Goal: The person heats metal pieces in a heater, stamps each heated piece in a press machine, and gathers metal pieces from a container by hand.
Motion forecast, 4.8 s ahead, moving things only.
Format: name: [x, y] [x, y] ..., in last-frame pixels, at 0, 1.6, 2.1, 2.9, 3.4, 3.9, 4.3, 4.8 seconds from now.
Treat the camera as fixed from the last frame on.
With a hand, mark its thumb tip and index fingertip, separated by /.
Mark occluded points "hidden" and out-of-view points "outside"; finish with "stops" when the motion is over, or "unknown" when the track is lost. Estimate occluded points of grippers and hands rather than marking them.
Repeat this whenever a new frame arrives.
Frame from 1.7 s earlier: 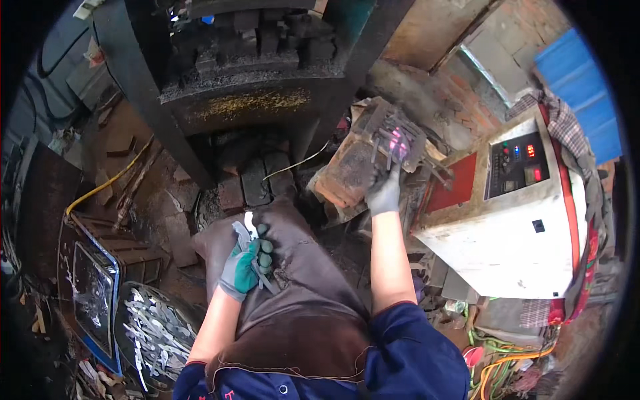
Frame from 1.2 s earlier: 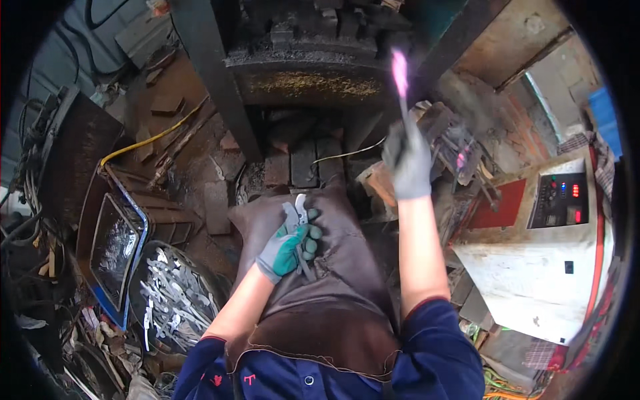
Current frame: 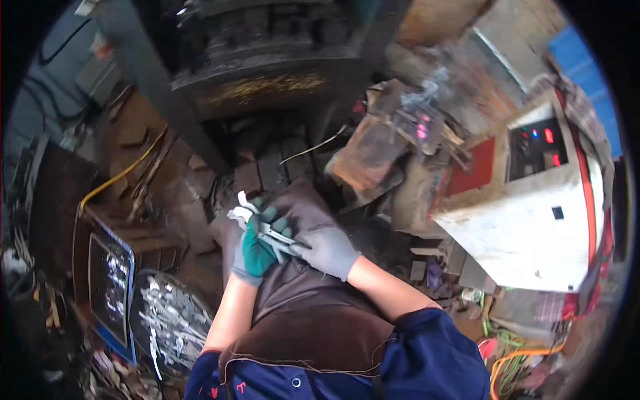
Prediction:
flat metal blade blank: [421, 135] [421, 135] [421, 135] [385, 101] [265, 16] hidden hidden hidden
flat metal blade blank: [265, 228] hidden hidden hidden hidden hidden hidden [411, 136]
flat metal blade blank: hidden hidden hidden [262, 221] [261, 219] [255, 231] [274, 208] [418, 154]
flat metal blade blank: [260, 228] [270, 221] [273, 216] [274, 229] [273, 228] [261, 219] [255, 222] [264, 222]
left hand: [252, 220]/[262, 203] [274, 217]/[288, 204] [272, 218]/[287, 223] [272, 219]/[281, 207] [271, 223]/[281, 207] [250, 216]/[262, 195] [239, 217]/[256, 198] [251, 215]/[263, 197]
right hand: [296, 248]/[303, 246] [280, 44]/[269, 46] [288, 161]/[279, 157] [395, 138]/[385, 151] [271, 21]/[261, 39] [300, 212]/[303, 222] [314, 226]/[315, 228] [418, 173]/[411, 169]

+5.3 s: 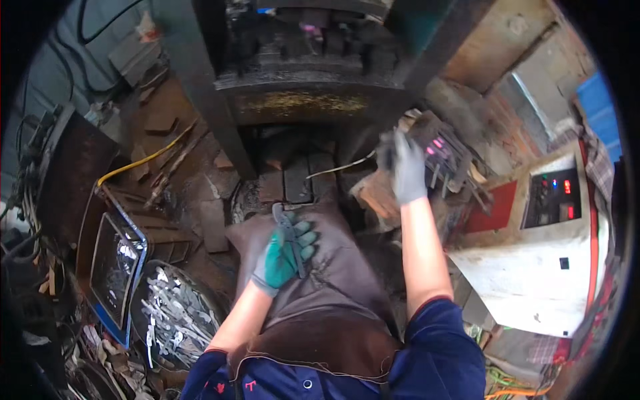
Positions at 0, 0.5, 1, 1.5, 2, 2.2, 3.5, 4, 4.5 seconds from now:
flat metal blade blank: [312, 33] [254, 81] hidden hidden hidden hidden hidden hidden hidden
flat metal blade blank: [429, 153] [429, 153] [429, 153] [410, 151] [311, 32] [306, 34] hidden hidden [308, 36]
flat metal blade blank: [435, 170] [435, 170] [435, 170] [435, 170] [435, 170] [435, 170] [435, 170] [433, 177] [366, 63]
flat metal blade blank: [289, 238] [295, 227] [280, 237] [293, 239] [290, 239] [287, 240] [418, 167] hidden hidden
left hand: [279, 230]/[294, 215] [290, 228]/[310, 215] [275, 233]/[287, 220] [288, 235]/[301, 220] [287, 234]/[299, 219] [286, 235]/[300, 219] [283, 236]/[299, 218] [280, 227]/[296, 213] [313, 41]/[325, 53]
right hand: [400, 128]/[385, 135] [251, 130]/[248, 144] [400, 173]/[388, 175] [405, 175]/[391, 177] [319, 40]/[310, 54] [342, 53]/[321, 72] [412, 180]/[410, 177] [432, 199]/[421, 199] [385, 100]/[372, 114]

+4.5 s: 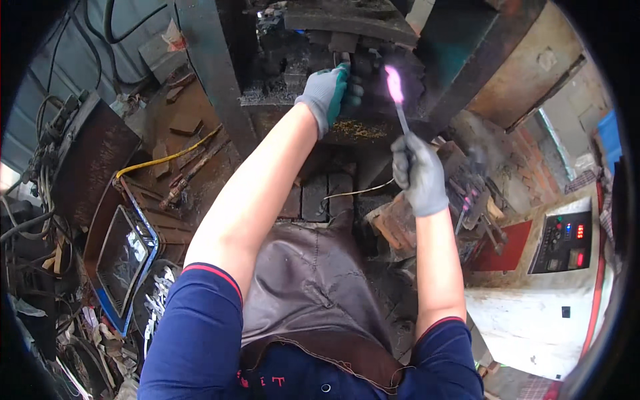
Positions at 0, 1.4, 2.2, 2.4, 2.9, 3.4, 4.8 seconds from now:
flat metal blade blank: [397, 97] hidden [342, 67] [338, 70] [219, 152] hidden hidden
flat metal blade blank: hidden [467, 216] [400, 107] [378, 79] [329, 60] hidden [347, 63]
left hand: [346, 66]/[357, 80] [194, 223]/[204, 212] [349, 65]/[358, 83] [335, 91]/[351, 108] [230, 199]/[252, 207] [123, 237]/[133, 227] [331, 73]/[345, 91]
right hand: [412, 135]/[398, 148] [461, 236]/[443, 240] [414, 145]/[398, 157] [393, 111]/[378, 124] [352, 70]/[335, 87] [386, 226]/[372, 234] [444, 201]/[429, 201]

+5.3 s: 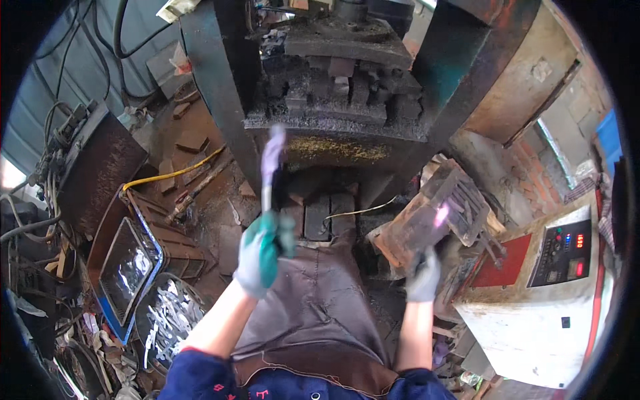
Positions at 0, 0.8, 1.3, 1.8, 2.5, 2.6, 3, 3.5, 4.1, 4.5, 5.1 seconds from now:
flat metal blade blank: [270, 167] [229, 234] [116, 273] hidden hidden hidden hidden hidden hidden hidden hidden
flat metal blade blank: [437, 224] [334, 84] [334, 84] [334, 84] [334, 84] [327, 84] [126, 210] hidden hidden hidden hidden
flat metal blade blank: hidden hidden hidden hidden hidden hidden hidden [209, 300] [412, 232] [397, 239] [432, 247]
flat metal blade blank: hidden hidden hidden hidden hidden hidden hidden [212, 304] [284, 346] [172, 315] [159, 314]
left hand: [271, 213]/[291, 221] [233, 279]/[249, 280] [148, 255]/[157, 253] [185, 306]/[161, 307] [165, 290]/[162, 291] [158, 294]/[153, 293] [133, 296]/[132, 294] [180, 283]/[186, 273] [271, 354]/[276, 337] [188, 328]/[188, 326] [172, 310]/[169, 310]
right hand: [431, 240]/[422, 240] [360, 101]/[341, 124] [391, 228]/[379, 235] [378, 211]/[367, 215] [367, 111]/[346, 128] [349, 94]/[332, 111] [187, 206]/[190, 215] [231, 298]/[232, 309] [411, 261]/[403, 251] [400, 258]/[393, 247] [420, 267]/[416, 259]

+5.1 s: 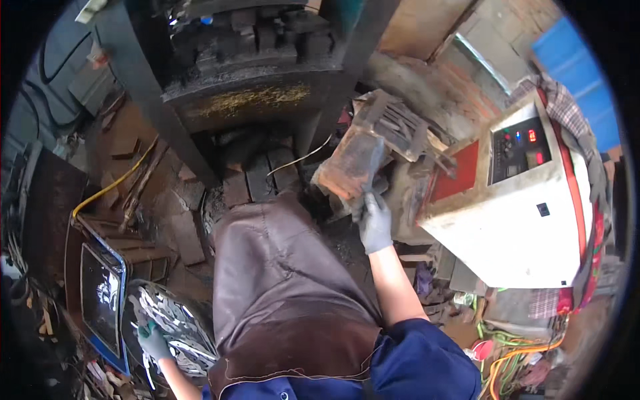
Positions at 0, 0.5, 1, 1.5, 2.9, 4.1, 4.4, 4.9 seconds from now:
flat metal blade blank: [373, 168] [372, 137] [372, 136] [372, 135] hidden hidden hidden hidden
flat metal blade blank: hidden hidden [291, 210] [384, 150] hidden hidden hidden hidden
flat metal blade blank: [142, 328] [162, 229] [266, 172] [262, 184] hidden hidden hidden hidden
left hand: [151, 319]/[149, 320] [178, 241]/[176, 239] [279, 191]/[281, 194] [259, 203]/[269, 201] [266, 260]/[257, 232] [202, 347]/[181, 349] [198, 365]/[190, 364] [197, 354]/[185, 349]
right hand: [367, 190]/[362, 184] [370, 141]/[364, 142] [319, 240]/[308, 239] [381, 162]/[374, 161] [380, 188]/[366, 188] [174, 317]/[182, 316] [169, 298]/[170, 297] [186, 338]/[175, 331]

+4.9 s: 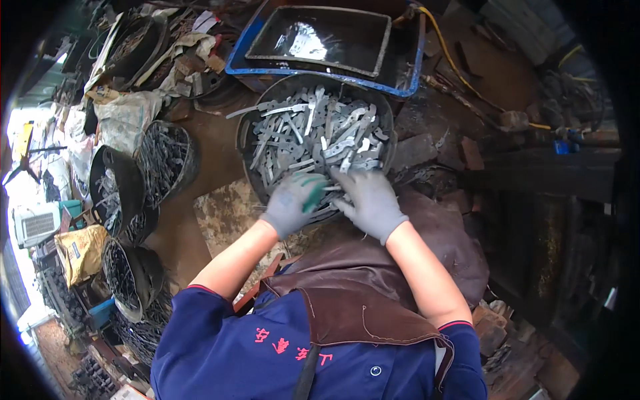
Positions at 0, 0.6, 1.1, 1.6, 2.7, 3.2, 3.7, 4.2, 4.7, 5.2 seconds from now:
flat metal blade blank: hidden hidden [370, 189] [373, 190] [373, 165] [341, 118] hidden hidden hidden hidden
bunch of metal blade blanks: hidden hidden hidden hidden [337, 148] [275, 136] [291, 143] [300, 153] [374, 225] [316, 212]
left hand: [312, 193]/[317, 176] [354, 167]/[328, 122] [358, 178]/[343, 134] [361, 185]/[342, 142] [347, 161]/[329, 129] [270, 124]/[267, 103] [273, 116]/[277, 100] [277, 124]/[282, 110] [376, 226]/[404, 216] [301, 203]/[326, 186]
right hand: [347, 191]/[350, 172] [388, 190]/[389, 191] [370, 197]/[369, 209] [373, 198]/[370, 209] [376, 179]/[372, 190] [344, 134]/[338, 122] [322, 118]/[326, 101] [345, 144]/[328, 150] [386, 138]/[354, 151] [316, 186]/[310, 151]

